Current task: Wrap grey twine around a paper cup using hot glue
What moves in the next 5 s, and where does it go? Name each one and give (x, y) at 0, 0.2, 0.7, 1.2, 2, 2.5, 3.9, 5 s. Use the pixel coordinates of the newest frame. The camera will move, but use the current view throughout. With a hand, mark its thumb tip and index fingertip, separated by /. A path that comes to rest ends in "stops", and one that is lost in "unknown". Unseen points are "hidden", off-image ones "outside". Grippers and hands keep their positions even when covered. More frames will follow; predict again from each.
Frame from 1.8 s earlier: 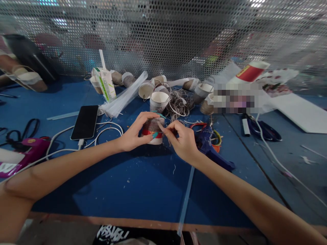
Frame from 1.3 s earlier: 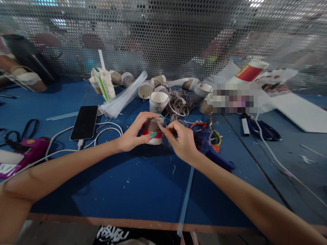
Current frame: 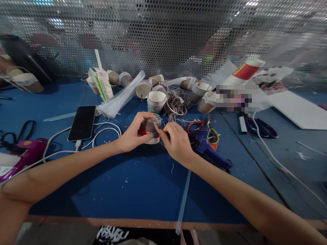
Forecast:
red and white paper cup wrapped in twine: (151, 131) (151, 130) (148, 127) (139, 117) (144, 120) (145, 122) (146, 121) (141, 105)
grey twine strand: (159, 131) (159, 131) (163, 132) (161, 125) (176, 119) (168, 134) (181, 140) (146, 149)
left hand: (153, 135)/(154, 118) (152, 136)/(154, 117) (155, 140)/(148, 113) (148, 129)/(133, 104) (146, 130)/(138, 107) (150, 133)/(141, 109) (151, 135)/(140, 110) (149, 128)/(134, 96)
right hand: (158, 128)/(166, 138) (158, 128)/(165, 137) (165, 139)/(169, 134) (171, 127)/(168, 129) (197, 114)/(195, 117) (181, 130)/(186, 139) (224, 148)/(227, 150) (213, 150)/(212, 141)

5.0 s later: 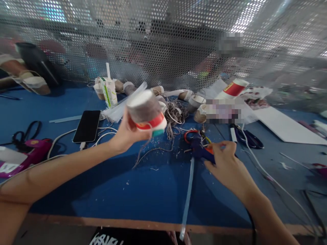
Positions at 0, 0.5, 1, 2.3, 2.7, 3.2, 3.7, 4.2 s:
red and white paper cup wrapped in twine: (147, 114) (154, 134) (155, 135) (150, 132) (151, 133) (155, 135) stops
blue hot glue gun: (200, 150) (219, 138) hidden (175, 140) stops
grey twine strand: (150, 152) (144, 167) (145, 167) (144, 167) (145, 167) stops
left hand: (153, 134)/(140, 105) (157, 146)/(153, 129) (159, 148)/(156, 132) (160, 147)/(145, 125) (160, 148)/(147, 126) (158, 149)/(150, 127) (159, 150)/(151, 128) (160, 151)/(151, 127)
right hand: (207, 157)/(206, 149) (205, 141)/(208, 141) unknown

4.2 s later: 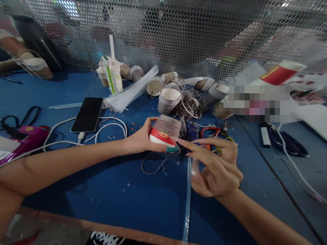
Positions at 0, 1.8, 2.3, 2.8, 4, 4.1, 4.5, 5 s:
left hand: (171, 151)/(161, 120) (172, 151)/(161, 121) (171, 149)/(161, 119) (170, 147)/(161, 118) (170, 146)/(161, 120) (170, 146)/(160, 119) (170, 146)/(161, 120) (167, 143)/(161, 119)
right hand: (191, 163)/(184, 157) (192, 165)/(183, 157) (197, 168)/(187, 163) (212, 141)/(196, 145) (224, 134)/(209, 144) (225, 134)/(212, 145) (209, 134)/(198, 144) (196, 138)/(198, 128)

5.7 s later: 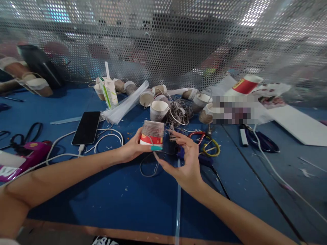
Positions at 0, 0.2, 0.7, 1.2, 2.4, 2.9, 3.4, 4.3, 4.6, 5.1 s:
blue hot glue gun: (184, 154) (184, 154) (186, 150) (216, 136) (197, 170) (195, 170) (196, 171) (201, 172) (203, 172) (203, 174)
left hand: (156, 150)/(152, 129) (155, 147)/(151, 130) (158, 145)/(156, 136) (158, 146)/(158, 135) (159, 152)/(158, 135) (158, 155)/(158, 135) (159, 155)/(158, 135) (156, 153)/(159, 137) (154, 152)/(159, 137) (151, 151)/(161, 138)
right hand: (159, 156)/(176, 140) (168, 153)/(180, 136) (198, 157)/(195, 147) (203, 139)/(209, 142) (180, 164)/(184, 167) (181, 165)/(183, 169) (183, 166)/(187, 173) (186, 169)/(188, 173) (188, 168)/(188, 165) (188, 167)/(188, 170)

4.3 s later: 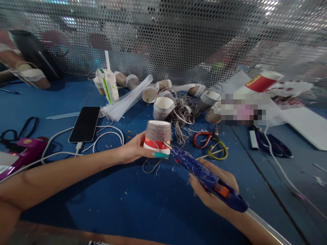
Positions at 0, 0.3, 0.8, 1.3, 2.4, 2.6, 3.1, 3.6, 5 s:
blue hot glue gun: (207, 178) (211, 179) (213, 181) (211, 181) (217, 179) (218, 180) (214, 151) (214, 166) (214, 166)
grey twine strand: (151, 167) (151, 167) (152, 166) (151, 166) (152, 166) (151, 166) (152, 164) (151, 165) (184, 130)
left hand: (159, 157)/(162, 137) (157, 155)/(162, 138) (153, 154)/(165, 139) (158, 158)/(162, 138) (152, 154)/(164, 137) (149, 154)/(164, 137) (156, 148)/(157, 130) (157, 150)/(159, 132) (156, 144)/(158, 135)
right hand: (191, 173)/(194, 179) (193, 173)/(193, 171) (194, 173)/(194, 176) (192, 173)/(192, 174) (196, 171)/(199, 178) (196, 171)/(198, 177) (206, 155)/(210, 157) (208, 160)/(220, 149) (203, 128)/(220, 132)

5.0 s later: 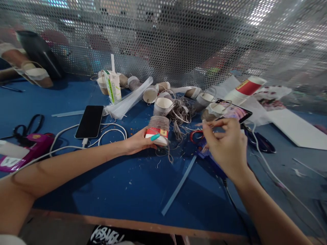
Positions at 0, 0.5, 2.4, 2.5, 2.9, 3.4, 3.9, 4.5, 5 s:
grey twine strand: (183, 127) (163, 154) (172, 146) (173, 145) (173, 145) (173, 145) (172, 149) stops
left hand: (159, 139)/(159, 132) (160, 137)/(156, 131) (168, 154)/(156, 128) (168, 154)/(156, 128) (168, 152)/(153, 126) (168, 152)/(154, 127) (167, 150)/(154, 128) (165, 154)/(159, 133) (162, 155)/(161, 133)
right hand: (199, 125)/(213, 128) (186, 145)/(187, 158) (185, 151)/(192, 151) (200, 144)/(201, 145) (182, 158)/(176, 163) (201, 140)/(195, 151) (199, 140)/(193, 156) (199, 138)/(196, 155) (200, 141)/(192, 153)

